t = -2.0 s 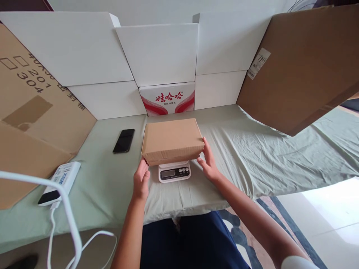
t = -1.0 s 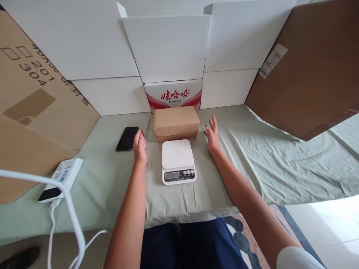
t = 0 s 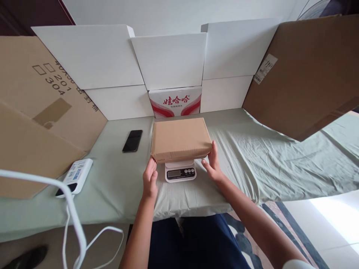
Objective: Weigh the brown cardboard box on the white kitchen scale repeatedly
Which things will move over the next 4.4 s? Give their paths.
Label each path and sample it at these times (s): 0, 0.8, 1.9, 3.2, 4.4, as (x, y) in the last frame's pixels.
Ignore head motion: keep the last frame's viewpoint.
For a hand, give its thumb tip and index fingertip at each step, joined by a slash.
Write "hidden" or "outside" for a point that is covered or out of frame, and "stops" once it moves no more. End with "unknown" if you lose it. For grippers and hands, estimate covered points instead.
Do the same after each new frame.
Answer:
small brown cardboard box: (181, 140) (181, 143) (176, 126) (176, 126) (183, 143)
left hand: (155, 170)/(153, 154) (152, 171)/(149, 155) (159, 141)/(159, 134) (156, 140)/(154, 131) (158, 171)/(156, 154)
right hand: (202, 160)/(210, 140) (205, 160)/(211, 141) (192, 132)/(195, 121) (195, 133)/(195, 123) (204, 160)/(213, 142)

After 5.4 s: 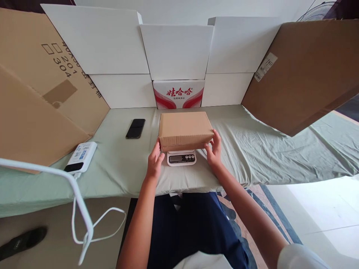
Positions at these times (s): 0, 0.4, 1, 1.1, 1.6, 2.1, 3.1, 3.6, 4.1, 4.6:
small brown cardboard box: (185, 131) (185, 131) (185, 128) (185, 122) (180, 114) (181, 116) (181, 116) (181, 115) (185, 122) (185, 129)
left hand: (164, 152)/(160, 138) (162, 152)/(159, 138) (162, 146)/(162, 134) (161, 140)/(161, 129) (161, 123)/(163, 122) (139, 122)/(146, 117) (153, 121)/(158, 119) (158, 121)/(162, 121) (159, 135)/(159, 130) (161, 144)/(160, 140)
right hand: (205, 144)/(212, 131) (207, 144)/(215, 129) (203, 141)/(213, 123) (202, 136)/(213, 119) (192, 122)/(199, 112) (213, 118)/(218, 112) (200, 119)/(201, 111) (197, 120)/(198, 111) (205, 135)/(210, 122) (208, 141)/(210, 128)

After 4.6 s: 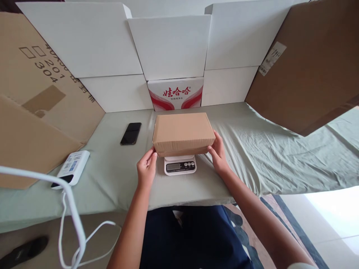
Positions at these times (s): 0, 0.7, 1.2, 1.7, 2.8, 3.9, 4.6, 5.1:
small brown cardboard box: (183, 134) (183, 135) (183, 133) (177, 119) (179, 129) (178, 125) (177, 117) (177, 118)
left hand: (157, 152)/(155, 146) (158, 155)/(155, 148) (155, 150)/(156, 146) (156, 125)/(159, 127) (146, 151)/(151, 143) (142, 144)/(147, 138) (142, 125)/(147, 124) (152, 126)/(157, 124)
right hand: (209, 146)/(211, 131) (208, 147)/(213, 131) (209, 142)/(212, 126) (195, 123)/(197, 112) (202, 148)/(205, 129) (205, 138)/(209, 119) (200, 126)/(206, 111) (194, 130)/(197, 112)

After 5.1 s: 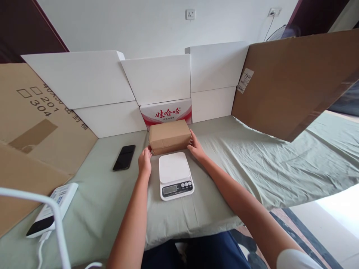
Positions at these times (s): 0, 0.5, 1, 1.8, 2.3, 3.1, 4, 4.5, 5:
small brown cardboard box: (170, 137) (172, 134) (171, 155) (172, 152) (171, 136) (170, 135) (171, 154) (171, 149) (171, 136)
right hand: (187, 148)/(188, 129) (191, 152)/(196, 132) (198, 167)/(197, 149) (200, 162)/(201, 143) (188, 141)/(190, 130) (188, 146)/(192, 130) (199, 171)/(201, 152) (199, 163)/(200, 143) (187, 143)/(190, 129)

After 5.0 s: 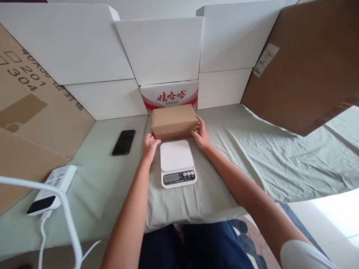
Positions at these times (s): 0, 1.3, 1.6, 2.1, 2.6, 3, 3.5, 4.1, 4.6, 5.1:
small brown cardboard box: (174, 123) (170, 140) (172, 144) (171, 143) (171, 122) (172, 123) (177, 130) (175, 143) (175, 143) (172, 112)
left hand: (159, 139)/(156, 132) (147, 175)/(139, 157) (147, 176)/(141, 160) (142, 175)/(141, 158) (135, 128)/(150, 128) (135, 130)/(149, 128) (137, 160)/(145, 147) (135, 176)/(142, 160) (139, 175)/(145, 159) (143, 136)/(147, 130)
right hand: (191, 131)/(196, 117) (201, 163)/(203, 136) (201, 164)/(203, 140) (203, 166)/(206, 140) (189, 128)/(192, 114) (189, 130)/(193, 116) (202, 156)/(211, 130) (204, 164)/(210, 139) (203, 160)/(207, 135) (200, 129)/(200, 110)

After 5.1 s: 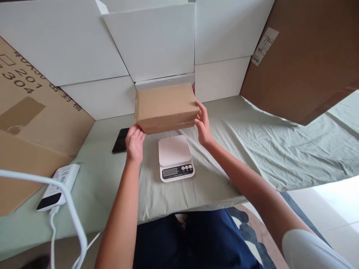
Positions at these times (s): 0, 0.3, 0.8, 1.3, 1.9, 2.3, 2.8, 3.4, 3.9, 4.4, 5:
small brown cardboard box: (167, 108) (168, 119) (169, 120) (168, 119) (170, 141) (169, 139) (164, 112) (169, 121) (167, 120) (174, 128) (172, 138)
left hand: (139, 133)/(143, 127) (143, 132)/(146, 129) (144, 133)/(148, 129) (147, 135)/(150, 129) (137, 175)/(142, 159) (139, 172)/(141, 156) (141, 134)/(143, 126) (136, 136)/(142, 128) (137, 139)/(145, 130) (131, 165)/(142, 147) (128, 178)/(138, 159)
right hand: (195, 123)/(195, 104) (190, 122)/(191, 110) (189, 124)/(189, 111) (189, 126)/(191, 110) (200, 157)/(202, 134) (202, 152)/(205, 130) (190, 122)/(190, 105) (188, 123)/(190, 110) (186, 125)/(188, 111) (200, 143)/(203, 121) (201, 150)/(203, 128)

